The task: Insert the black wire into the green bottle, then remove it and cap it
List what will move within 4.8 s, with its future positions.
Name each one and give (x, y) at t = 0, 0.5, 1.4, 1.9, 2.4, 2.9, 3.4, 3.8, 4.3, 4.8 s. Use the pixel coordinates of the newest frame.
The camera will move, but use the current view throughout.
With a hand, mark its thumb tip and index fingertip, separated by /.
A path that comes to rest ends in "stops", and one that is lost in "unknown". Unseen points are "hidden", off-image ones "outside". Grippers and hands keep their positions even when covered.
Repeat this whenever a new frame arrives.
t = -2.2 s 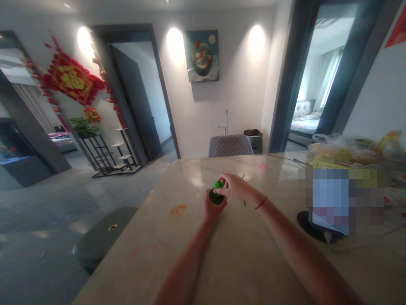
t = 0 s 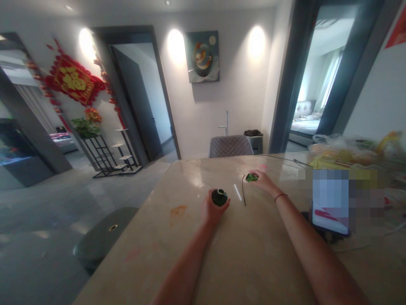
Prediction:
green glass bottle: (219, 197) (219, 197) (221, 194) (222, 190) (221, 189) (221, 189) (221, 189) (225, 194) stops
green bottle cap: (252, 177) (258, 184) stops
short white stick: (237, 192) (237, 192) hidden hidden (237, 189) (237, 175) (231, 192) (242, 197) (232, 170) (228, 181)
left hand: (228, 200)/(218, 192) (228, 200)/(218, 192) (214, 191)/(216, 187) (209, 189)/(216, 187) (210, 190)/(216, 188) (210, 190)/(216, 188) stops
right hand: (251, 182)/(248, 172) (258, 187)/(258, 177) (221, 203)/(220, 190) (226, 196)/(223, 185) (239, 197)/(242, 195) (235, 178)/(235, 181) (231, 182)/(229, 180) (236, 186)/(234, 185) (236, 162)/(236, 159) (227, 181)/(225, 182)

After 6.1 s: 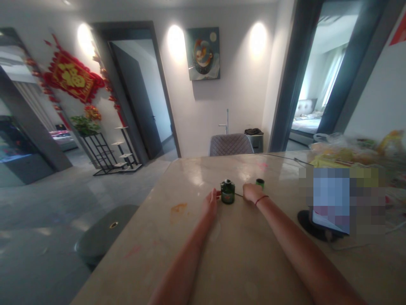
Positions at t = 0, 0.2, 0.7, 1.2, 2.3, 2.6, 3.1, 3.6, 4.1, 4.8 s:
green glass bottle: (228, 193) (228, 193) (228, 193) (228, 193) (228, 193) (228, 193) (227, 192) (228, 193) (227, 192) (222, 178)
thin black wire: (244, 196) (244, 196) (244, 185) (245, 160) (234, 168) (233, 169) (229, 170) (229, 170) (228, 168) (223, 160)

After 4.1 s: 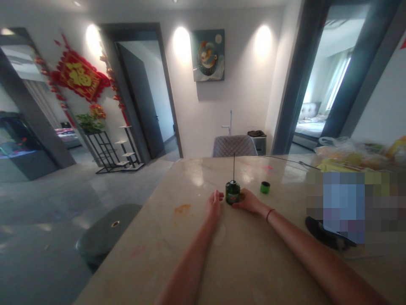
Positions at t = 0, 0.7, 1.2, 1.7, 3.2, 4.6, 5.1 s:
green glass bottle: (233, 194) (227, 179) (227, 178) (227, 178) (227, 178) (227, 178) (223, 197)
green bottle cap: (265, 187) (265, 187) (265, 187) (265, 187) (265, 187) (228, 164) (224, 184)
short white stick: hidden hidden hidden hidden (237, 163) (253, 196) (253, 196)
thin black wire: (234, 169) (228, 161) (229, 158) (229, 158) (244, 152) (247, 201) (247, 201)
left hand: (217, 189)/(224, 195) (216, 190)/(224, 197) (223, 199)/(220, 189) (224, 202)/(225, 191) (224, 205)/(223, 209) (224, 205)/(223, 209) (232, 204)/(219, 190)
right hand: (233, 206)/(232, 200) (226, 190)/(230, 186) (244, 192)/(243, 176) (246, 198)/(240, 187) (240, 150)/(241, 150) (224, 169)/(227, 166) (224, 194)/(222, 186)

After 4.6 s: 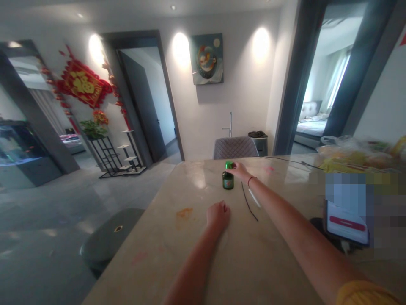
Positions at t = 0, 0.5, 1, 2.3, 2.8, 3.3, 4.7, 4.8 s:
green glass bottle: (228, 180) (225, 200) (226, 200) (232, 193) (232, 193) (230, 197) (228, 201) (231, 201)
green bottle cap: (229, 166) (226, 187) (226, 188) (231, 180) (231, 180) (230, 182) (233, 190) (237, 188)
left hand: (226, 208)/(225, 212) (234, 207)/(221, 193) (235, 208)/(223, 197) (212, 192)/(217, 214) (218, 192)/(221, 197) (234, 203)/(220, 188) (239, 202)/(228, 193) (241, 204)/(229, 193)
right hand: (225, 171)/(228, 168) (225, 197)/(223, 189) unknown

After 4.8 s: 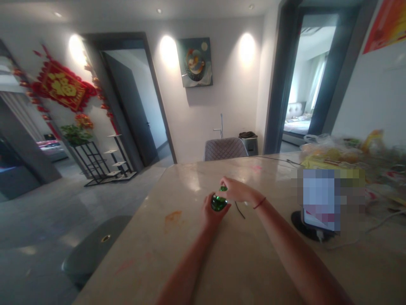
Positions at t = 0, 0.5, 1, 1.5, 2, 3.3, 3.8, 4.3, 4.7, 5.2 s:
right hand: (220, 196)/(220, 187) (221, 194)/(229, 194) (223, 198)/(224, 189) (223, 195)/(224, 191) (224, 195)/(220, 186) (219, 195)/(221, 192) stops

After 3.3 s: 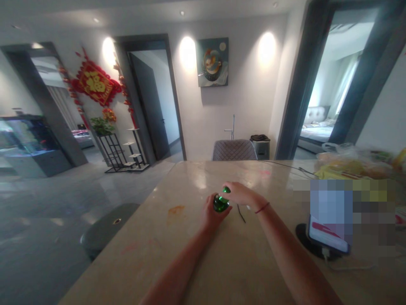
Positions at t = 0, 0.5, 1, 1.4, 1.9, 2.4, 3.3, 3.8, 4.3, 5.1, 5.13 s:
green bottle cap: (226, 191) (227, 195) (227, 199) (230, 198) (231, 195) (231, 195) (248, 187) (257, 192) (266, 198) stops
right hand: (221, 195)/(223, 192) (224, 194)/(226, 191) (225, 194)/(225, 192) (227, 197)/(224, 194) (225, 193)/(224, 192) (226, 195)/(227, 181) (245, 188)/(246, 180) (256, 195)/(257, 191) (242, 192)/(242, 189) (240, 201)/(242, 204) (240, 202)/(243, 204)

